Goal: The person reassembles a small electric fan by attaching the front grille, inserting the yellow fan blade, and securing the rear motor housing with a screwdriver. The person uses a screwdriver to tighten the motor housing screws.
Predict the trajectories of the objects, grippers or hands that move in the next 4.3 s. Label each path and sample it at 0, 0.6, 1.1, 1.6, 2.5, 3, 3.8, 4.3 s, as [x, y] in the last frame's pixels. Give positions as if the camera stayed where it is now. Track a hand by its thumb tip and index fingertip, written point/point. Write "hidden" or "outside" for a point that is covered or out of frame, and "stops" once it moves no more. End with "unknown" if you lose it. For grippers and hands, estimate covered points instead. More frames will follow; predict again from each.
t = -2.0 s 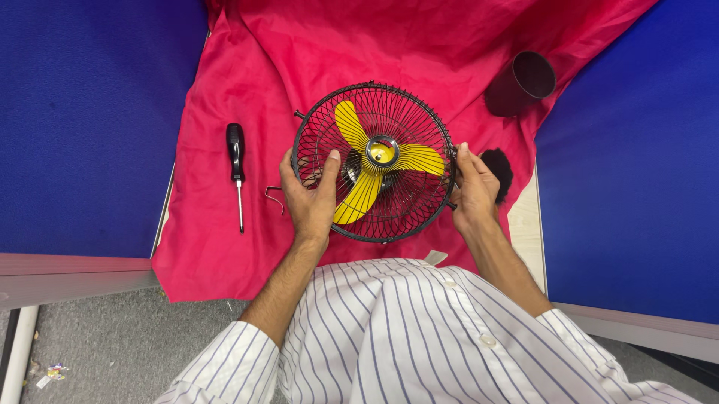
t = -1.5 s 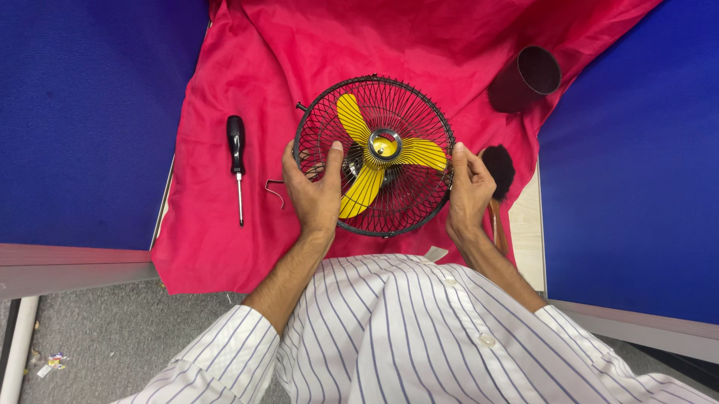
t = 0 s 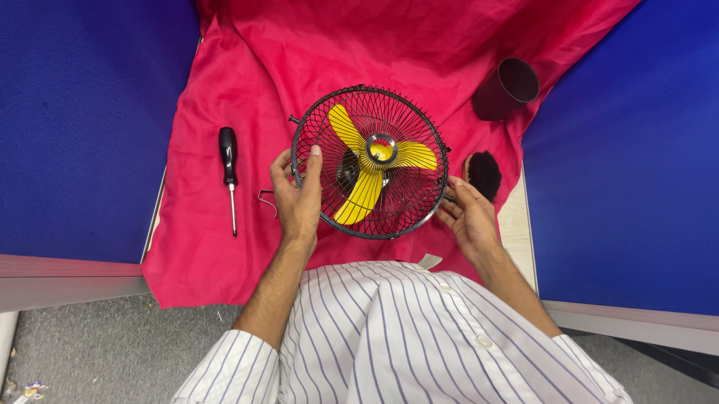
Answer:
small fan with black wire cage, yellow blades and metal motor: [370, 162] [372, 161] [396, 139] [386, 156] [363, 176] [357, 177] stops
left hand: [316, 152]/[294, 151] [335, 159]/[328, 148] [336, 177]/[322, 109] [316, 163]/[310, 119] [300, 185]/[285, 143] [269, 184]/[278, 170] [383, 189]/[353, 139] [377, 186]/[347, 135]
right hand: [461, 183]/[448, 179] [440, 171]/[421, 174] [442, 196]/[452, 152] [435, 186]/[456, 151] [424, 213]/[423, 170] [401, 174]/[411, 135] [450, 197]/[455, 183] [426, 220]/[426, 212]

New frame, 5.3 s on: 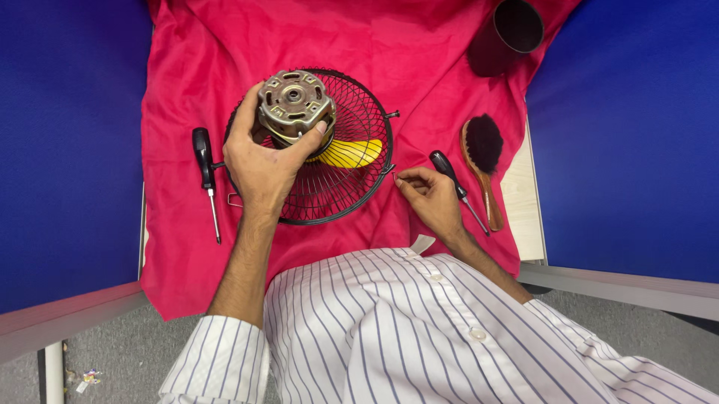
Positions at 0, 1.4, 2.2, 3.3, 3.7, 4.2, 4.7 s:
small fan with black wire cage, yellow blades and metal motor: [308, 141] [335, 165] [358, 132] [354, 130] [352, 129] [318, 130] [245, 122]
left hand: [323, 126]/[272, 82] [295, 140]/[282, 91] [281, 107]/[301, 101] [292, 106]/[295, 116] [298, 109]/[280, 100] [334, 113]/[277, 68] [237, 99]/[164, 74]
right hand: [400, 185]/[400, 181] [379, 177]/[357, 172] [406, 150]/[399, 139] [393, 154]/[383, 129] [391, 150]/[379, 138] [435, 158]/[430, 158] [419, 164]/[417, 162]

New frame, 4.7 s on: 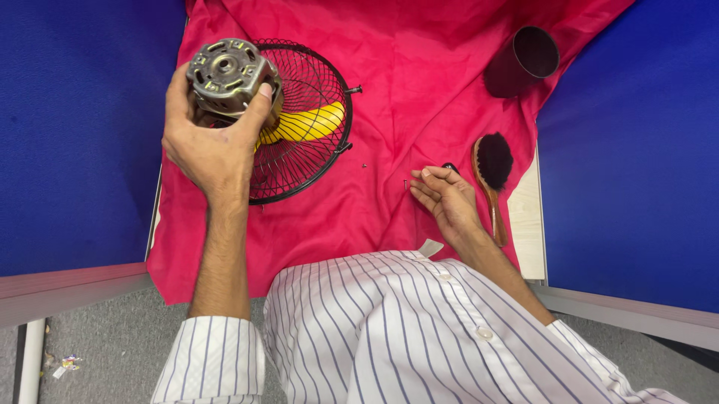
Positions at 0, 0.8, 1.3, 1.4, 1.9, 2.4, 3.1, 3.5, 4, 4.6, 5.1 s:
small fan with black wire cage, yellow blades and metal motor: [265, 114] [295, 144] [343, 157] [357, 161] [353, 166] [348, 170] [349, 170] [348, 171] [350, 169] [351, 164] [354, 164]
small metal screw: [364, 165] [396, 138] [422, 118] [410, 117] [385, 130] [357, 130] [358, 131] [356, 129] [362, 129] hidden hidden
left hand: [262, 91]/[194, 60] [321, 127]/[261, 91] [376, 163]/[335, 113] [389, 174]/[351, 118] [386, 181]/[349, 123] [382, 177]/[348, 124] [383, 180]/[348, 126] [381, 180]/[347, 126] [382, 179]/[347, 125] [382, 171]/[345, 117] [384, 162]/[363, 116]
right hand: [428, 173]/[426, 170] [366, 171]/[368, 161] [422, 125]/[424, 118] [415, 121]/[415, 115] [392, 135]/[391, 124] [366, 135]/[362, 125] [370, 140]/[361, 124] [363, 134]/[360, 124] [372, 130]/[372, 114] [429, 175]/[431, 170] [432, 182]/[432, 174]

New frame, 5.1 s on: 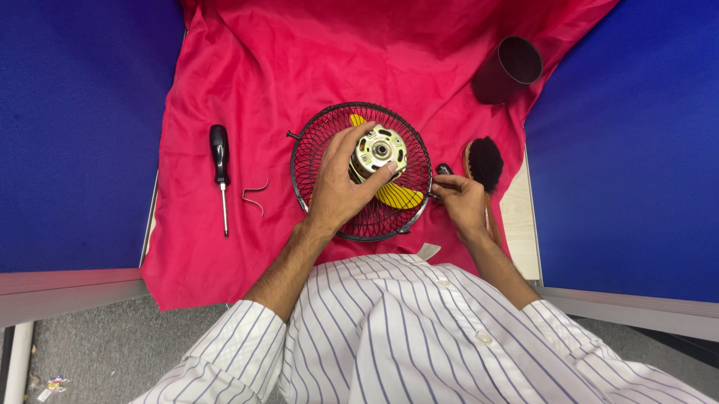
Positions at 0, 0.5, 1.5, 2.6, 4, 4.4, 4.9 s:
black-handled screwdriver: [447, 174] [447, 174] [470, 174] [416, 90] [424, 95] [447, 99] [474, 115]
left hand: [393, 167]/[372, 123] [392, 168]/[375, 122] [390, 170]/[375, 122] [386, 169]/[374, 122] [384, 153]/[376, 127] [388, 141]/[379, 132] [377, 116]/[372, 116]
right hand: [435, 188]/[434, 180] [439, 198]/[437, 188] [461, 182]/[476, 157] [410, 86]/[453, 19] [421, 98]/[453, 39] [440, 100]/[486, 42] [471, 91]/[513, 41]

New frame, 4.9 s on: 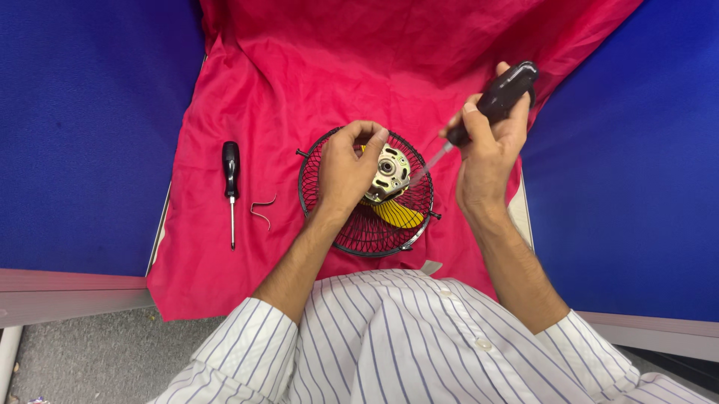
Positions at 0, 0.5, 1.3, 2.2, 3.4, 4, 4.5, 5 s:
black-handled screwdriver: [472, 125] [409, 137] [408, 137] [407, 135] [438, 95] [429, 97] stops
left hand: [384, 132]/[379, 132] [375, 143]/[378, 146] [364, 150]/[365, 143] [374, 154]/[375, 144] stops
right hand: [468, 110]/[503, 69] [377, 145]/[388, 125] [381, 151]/[391, 131] [379, 149]/[390, 130] [436, 78]/[456, 47] [418, 81]/[472, 27] [419, 72]/[462, 9] [415, 72]/[464, 6]

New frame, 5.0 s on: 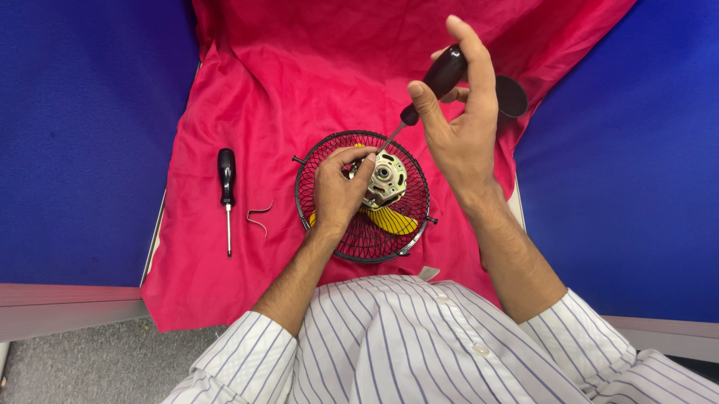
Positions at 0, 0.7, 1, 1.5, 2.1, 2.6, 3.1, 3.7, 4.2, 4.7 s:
black-handled screwdriver: [421, 101] [421, 102] [421, 106] [419, 103] [423, 104] [424, 104] [420, 106] [412, 108] [409, 106] [406, 118]
right hand: [408, 81]/[455, 17] [413, 86]/[446, 32] [418, 87]/[449, 25] [433, 82]/[461, 22] [418, 83]/[450, 27] [441, 87]/[462, 34] [411, 89]/[437, 34] [405, 92]/[426, 34] [409, 94]/[432, 24] [395, 110]/[416, 49]

